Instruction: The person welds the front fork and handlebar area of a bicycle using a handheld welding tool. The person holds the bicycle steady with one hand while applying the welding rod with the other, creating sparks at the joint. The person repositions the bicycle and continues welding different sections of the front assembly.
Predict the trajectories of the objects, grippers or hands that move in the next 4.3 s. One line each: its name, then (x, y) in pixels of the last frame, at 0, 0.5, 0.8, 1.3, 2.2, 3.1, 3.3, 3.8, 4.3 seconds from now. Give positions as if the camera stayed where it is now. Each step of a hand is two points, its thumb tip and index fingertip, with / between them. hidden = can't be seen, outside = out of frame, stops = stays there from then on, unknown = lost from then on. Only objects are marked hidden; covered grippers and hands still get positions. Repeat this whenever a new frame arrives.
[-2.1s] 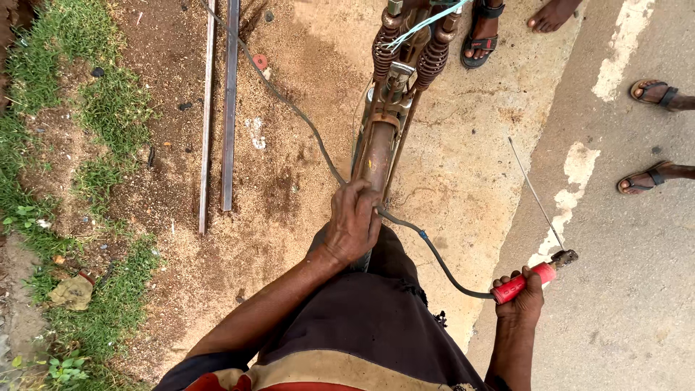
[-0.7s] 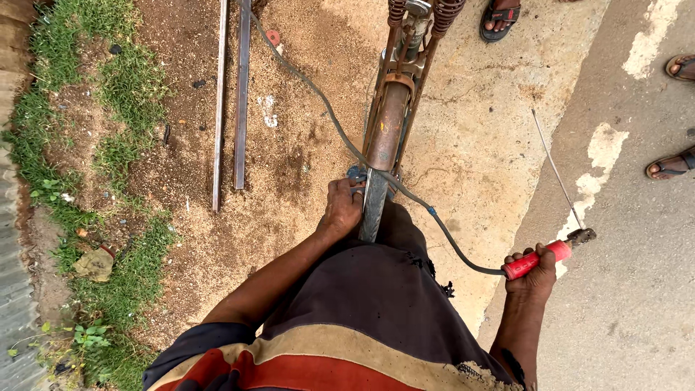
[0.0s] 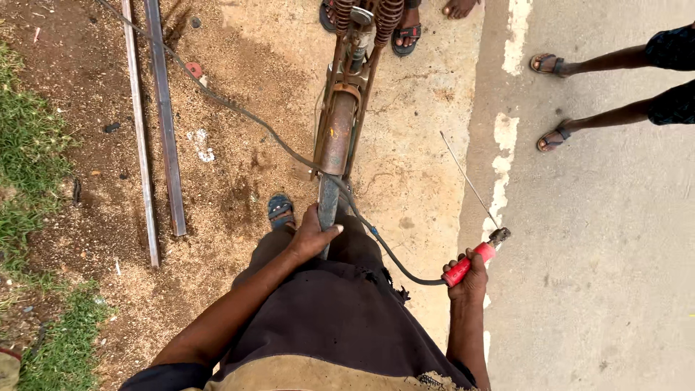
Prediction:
red welding electrode holder with rod and cable: (476, 258) (485, 268) (499, 220) (500, 173) (655, 216) (617, 42) (622, 27) (615, 19) outside
old rusty bicycle with green grips: (351, 74) (355, 75) (358, 75) (351, 77) (357, 167) (450, 26) (450, 26) (450, 26) outside
left hand: (341, 224)/(323, 204) (354, 225)/(335, 204) (358, 227)/(335, 207) (335, 220)/(311, 207) (339, 238)/(304, 228) (438, 153)/(427, 140) (490, 110)/(494, 88) (570, 12)/outside outside
right hand: (470, 251)/(469, 253) (480, 260)/(480, 262) (490, 217)/(491, 218) (494, 171)/(494, 173) (654, 210)/(632, 201) (617, 54)/(606, 25) (620, 39)/(609, 15) (610, 30)/(604, 1) outside

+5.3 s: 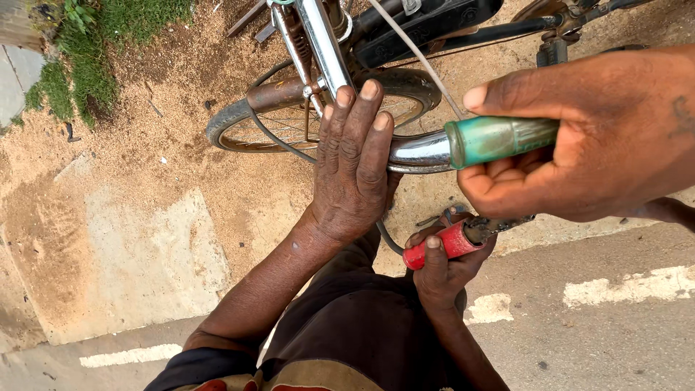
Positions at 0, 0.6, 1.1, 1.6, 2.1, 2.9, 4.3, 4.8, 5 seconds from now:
old rusty bicycle with green grips: (347, 60) (353, 45) (350, 32) stops

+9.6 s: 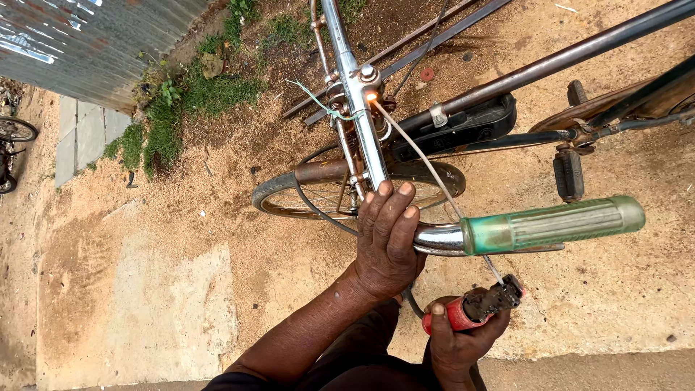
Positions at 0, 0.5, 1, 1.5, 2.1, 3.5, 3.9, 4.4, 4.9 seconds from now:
red welding electrode holder with rod and cable: (468, 308) (470, 308) (476, 307) (471, 306) (471, 303) (469, 300) (491, 316) (354, 339) (264, 348)
old rusty bicycle with green grips: (391, 134) (390, 134) (390, 134) (390, 135) (391, 134) (390, 134) (383, 143) (344, 152) (338, 170)
left hand: (416, 218)/(416, 211) (418, 219)/(415, 211) (415, 220)/(415, 211) (414, 219)/(414, 210) (415, 220)/(414, 210) (414, 218)/(413, 210) (425, 227)/(415, 215) (286, 236)/(286, 216) (264, 210)/(266, 185)
right hand: (440, 305)/(500, 289) (440, 304)/(501, 290) (445, 303)/(502, 291) (441, 303)/(499, 290) (442, 300)/(500, 286) (438, 296)/(497, 279) (460, 308)/(515, 305) (340, 324)/(383, 348) (245, 330)/(292, 368)

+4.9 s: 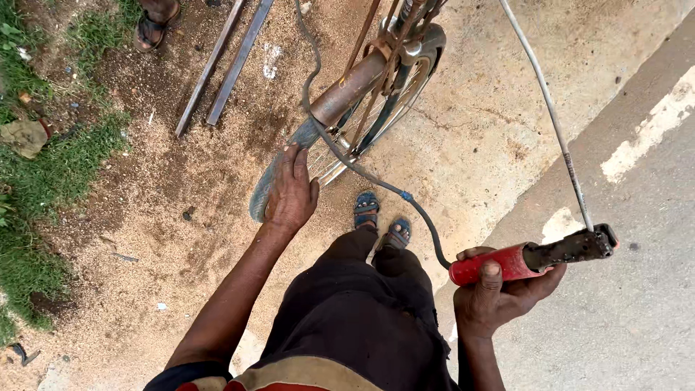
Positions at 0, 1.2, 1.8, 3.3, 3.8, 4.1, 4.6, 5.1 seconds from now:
red welding electrode holder with rod and cable: (521, 261) (301, 198) (343, 207) (376, 223) (352, 190) (382, 197) (402, 159) (388, 139)
old rusty bicycle with green grips: (386, 60) (339, 34) (350, 30) outside (404, 28) (407, 32) (407, 31) (415, 16)
left hand: (314, 182)/(299, 149) (290, 134)/(276, 98) (330, 169)/(312, 132) (231, 91)/(230, 45) (295, 89)/(294, 45) (294, 89)/(291, 49) (296, 86)/(293, 45) (300, 86)/(294, 45)
right hand: (494, 260)/(560, 254) (288, 189)/(310, 217) (338, 191)/(344, 215) (399, 200)/(417, 203) (382, 203)/(360, 173) (369, 181)/(390, 177) (374, 143)/(433, 157) (369, 137)/(419, 142)

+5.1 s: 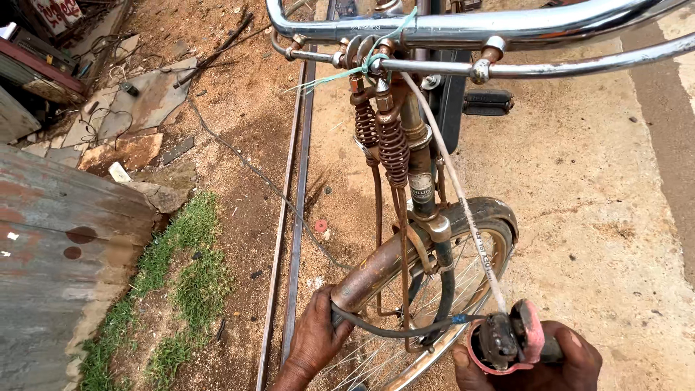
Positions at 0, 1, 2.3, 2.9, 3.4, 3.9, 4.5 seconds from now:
red welding electrode holder with rod and cable: (503, 340) (545, 371) (481, 346) (455, 337) (459, 335) (466, 337) (456, 322)
old rusty bicycle with green grips: (424, 195) (421, 194) (415, 191) (409, 184) (412, 186) (412, 184) (418, 183)
left hand: (356, 321)/(332, 285) (357, 322)/(333, 286) (356, 319)/(332, 284) (357, 318)/(329, 286) (356, 318)/(329, 283) (356, 318)/(328, 282) (343, 287)/(347, 261)
right hand: (475, 349)/(548, 322) (577, 353)/(529, 318) (517, 330)/(487, 330) (477, 335)/(484, 316) (485, 335)/(488, 318) (492, 328)/(490, 311) (511, 316)/(481, 315)

